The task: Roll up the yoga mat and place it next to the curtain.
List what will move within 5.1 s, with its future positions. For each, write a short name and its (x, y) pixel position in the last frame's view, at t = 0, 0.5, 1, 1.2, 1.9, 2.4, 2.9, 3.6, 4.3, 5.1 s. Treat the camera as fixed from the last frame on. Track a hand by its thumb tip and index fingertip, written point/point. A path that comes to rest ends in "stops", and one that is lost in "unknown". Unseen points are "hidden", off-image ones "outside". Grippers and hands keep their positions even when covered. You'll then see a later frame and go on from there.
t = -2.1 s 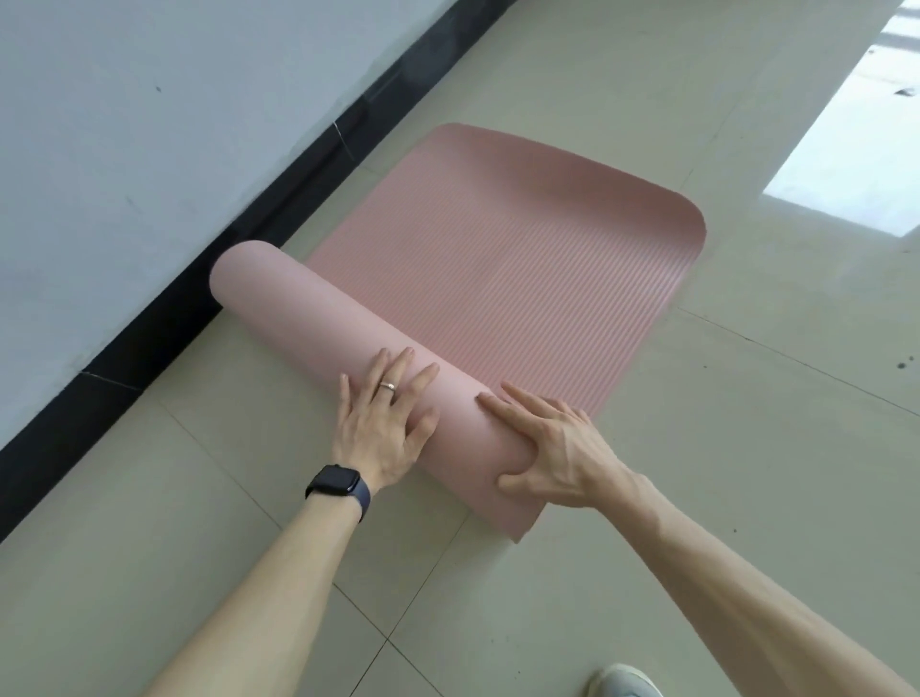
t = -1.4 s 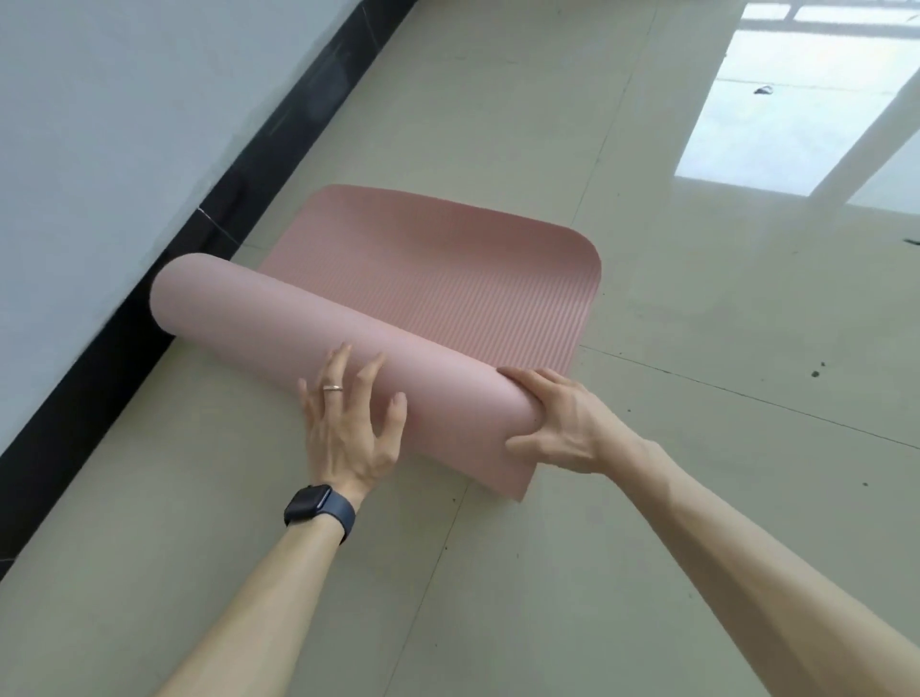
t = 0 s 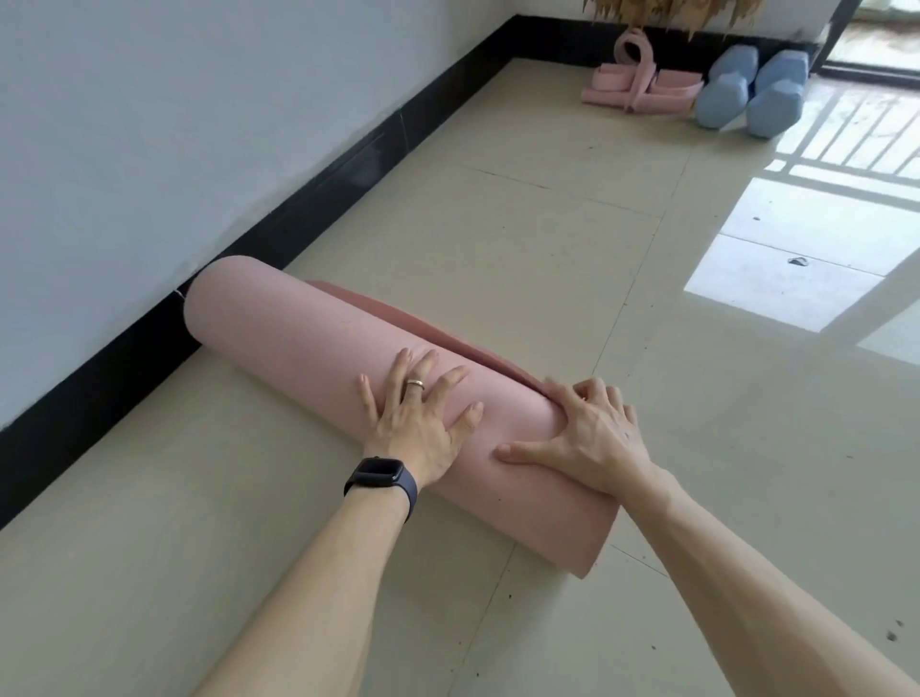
pink yoga mat: (395, 395) (350, 468) outside outside outside outside hidden hidden hidden hidden
left hand: (475, 402)/(461, 364) (393, 520)/(368, 476) outside outside outside outside unknown
right hand: (499, 449)/(544, 372) (500, 626)/(501, 513) outside outside outside outside unknown

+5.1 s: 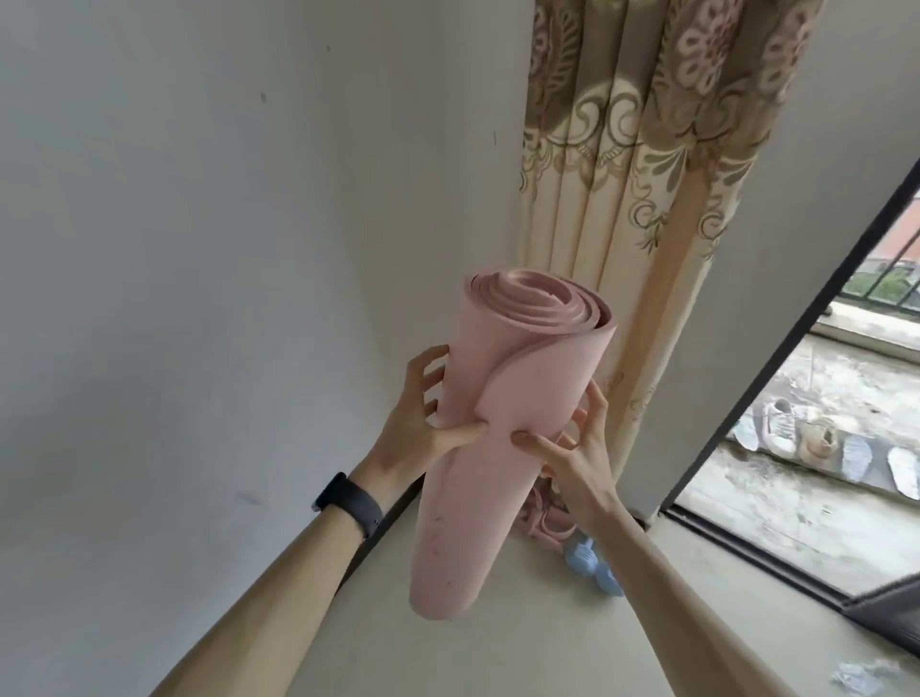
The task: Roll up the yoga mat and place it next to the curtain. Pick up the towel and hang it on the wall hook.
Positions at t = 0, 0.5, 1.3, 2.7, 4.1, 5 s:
pink yoga mat: (496, 431) (476, 407) (471, 397) (468, 408) stops
left hand: (488, 423)/(450, 348) (470, 372)/(443, 336) (462, 359)/(450, 362) (455, 351)/(449, 342) unknown
right hand: (513, 443)/(571, 374) (495, 311)/(502, 328) (475, 365)/(489, 372) (487, 329)/(478, 327) unknown

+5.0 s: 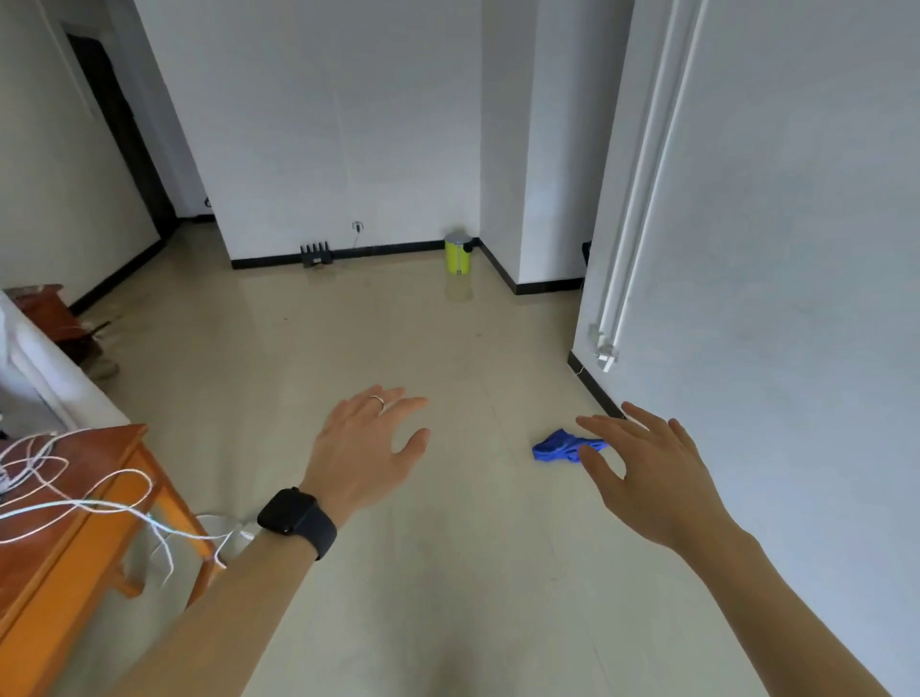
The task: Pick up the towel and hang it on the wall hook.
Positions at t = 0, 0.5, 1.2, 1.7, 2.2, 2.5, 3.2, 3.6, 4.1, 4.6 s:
blue towel: (565, 447) (565, 447) (565, 447) (565, 447) (565, 447) (564, 438) (565, 329) (640, 308) (661, 402) (756, 641)
left hand: (424, 427)/(424, 396) (480, 338)/(486, 332) (528, 337)/(532, 340) (521, 394)/(526, 398) (520, 432)/(529, 429) (517, 427)/(525, 428) (590, 300)/(595, 304) (646, 251)/(645, 252) (735, 289)/(745, 289) outside
right hand: (587, 450)/(578, 420) (559, 370)/(562, 366) (559, 352)/(562, 354) (545, 408)/(549, 414) (530, 449)/(543, 450) (536, 440)/(538, 440) (590, 303)/(593, 299) (637, 269)/(635, 266) (715, 319)/(711, 312) (911, 636)/(913, 651)

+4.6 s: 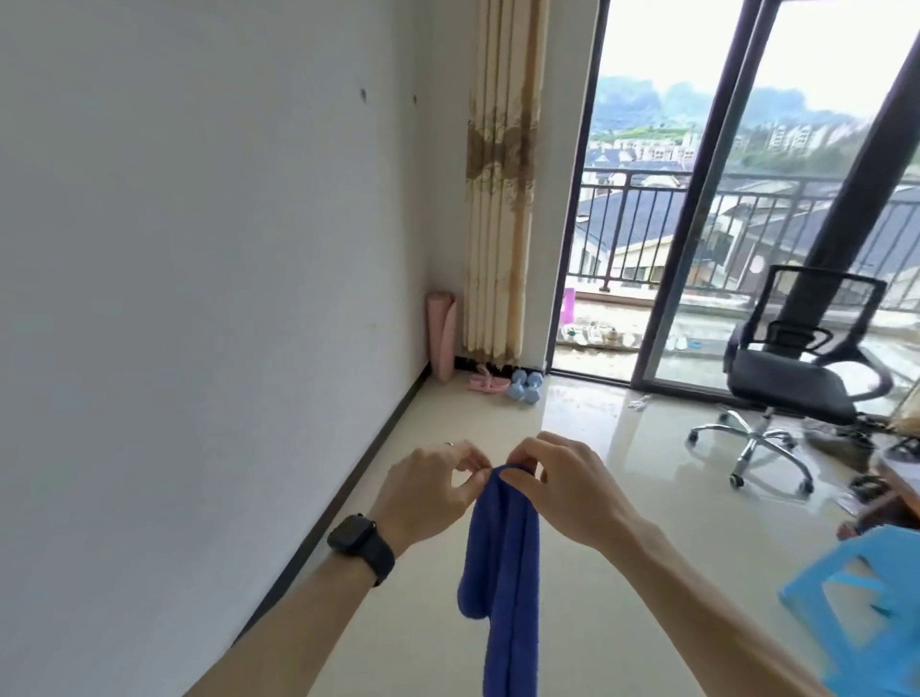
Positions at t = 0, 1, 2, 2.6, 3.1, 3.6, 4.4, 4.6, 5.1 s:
blue towel: (503, 572) (602, 333) (531, 252) (456, 209) (419, 174) (406, 168) (394, 151) stops
left hand: (485, 469)/(489, 466) (511, 312)/(507, 311) (485, 248)/(481, 250) (441, 187)/(437, 186) (398, 141)/(401, 139) (386, 136)/(386, 140) (374, 123)/(369, 116) (382, 156)/(374, 141) (410, 230)/(401, 229)
right hand: (506, 468)/(507, 469) (601, 299)/(599, 298) (519, 234)/(520, 232) (446, 184)/(446, 183) (409, 149)/(410, 153) (391, 137)/(391, 141) (375, 130)/(370, 117) (385, 159)/(380, 146) (420, 226)/(410, 220)

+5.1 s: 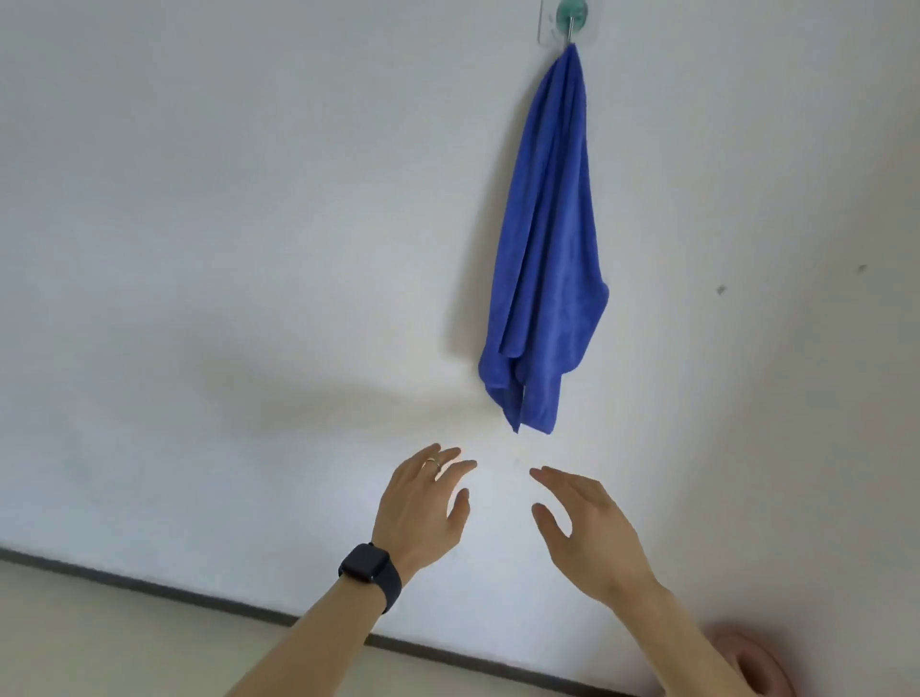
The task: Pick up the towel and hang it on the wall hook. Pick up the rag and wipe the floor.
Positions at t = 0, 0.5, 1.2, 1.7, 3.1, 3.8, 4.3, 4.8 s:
left hand: (463, 493)/(471, 466) outside unknown
right hand: (539, 509)/(533, 471) outside unknown

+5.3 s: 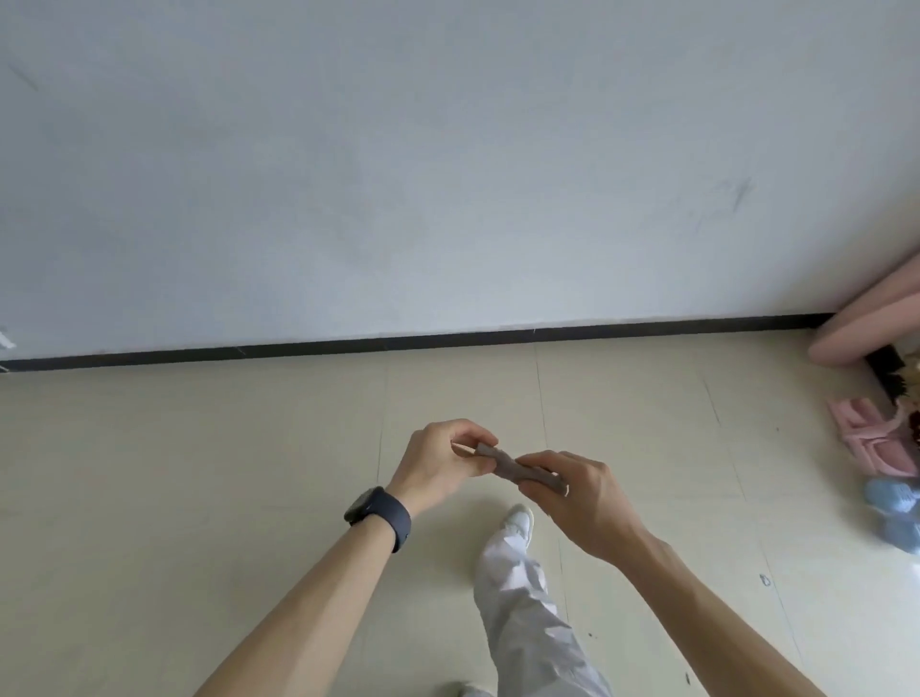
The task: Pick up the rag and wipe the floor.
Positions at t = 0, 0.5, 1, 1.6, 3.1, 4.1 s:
small gray rag: (517, 470) (558, 362) (558, 435) (631, 448) (630, 449) (628, 381)
left hand: (493, 463)/(498, 444) (483, 352)/(491, 345) (516, 405)/(528, 395) (572, 433)/(584, 420) (574, 435)/(583, 421) (556, 390)/(558, 371)
right hand: (528, 486)/(517, 471) (557, 400)/(555, 382) (555, 461)/(560, 450) (629, 462)/(642, 464) (626, 465)/(640, 457) (630, 396)/(641, 387)

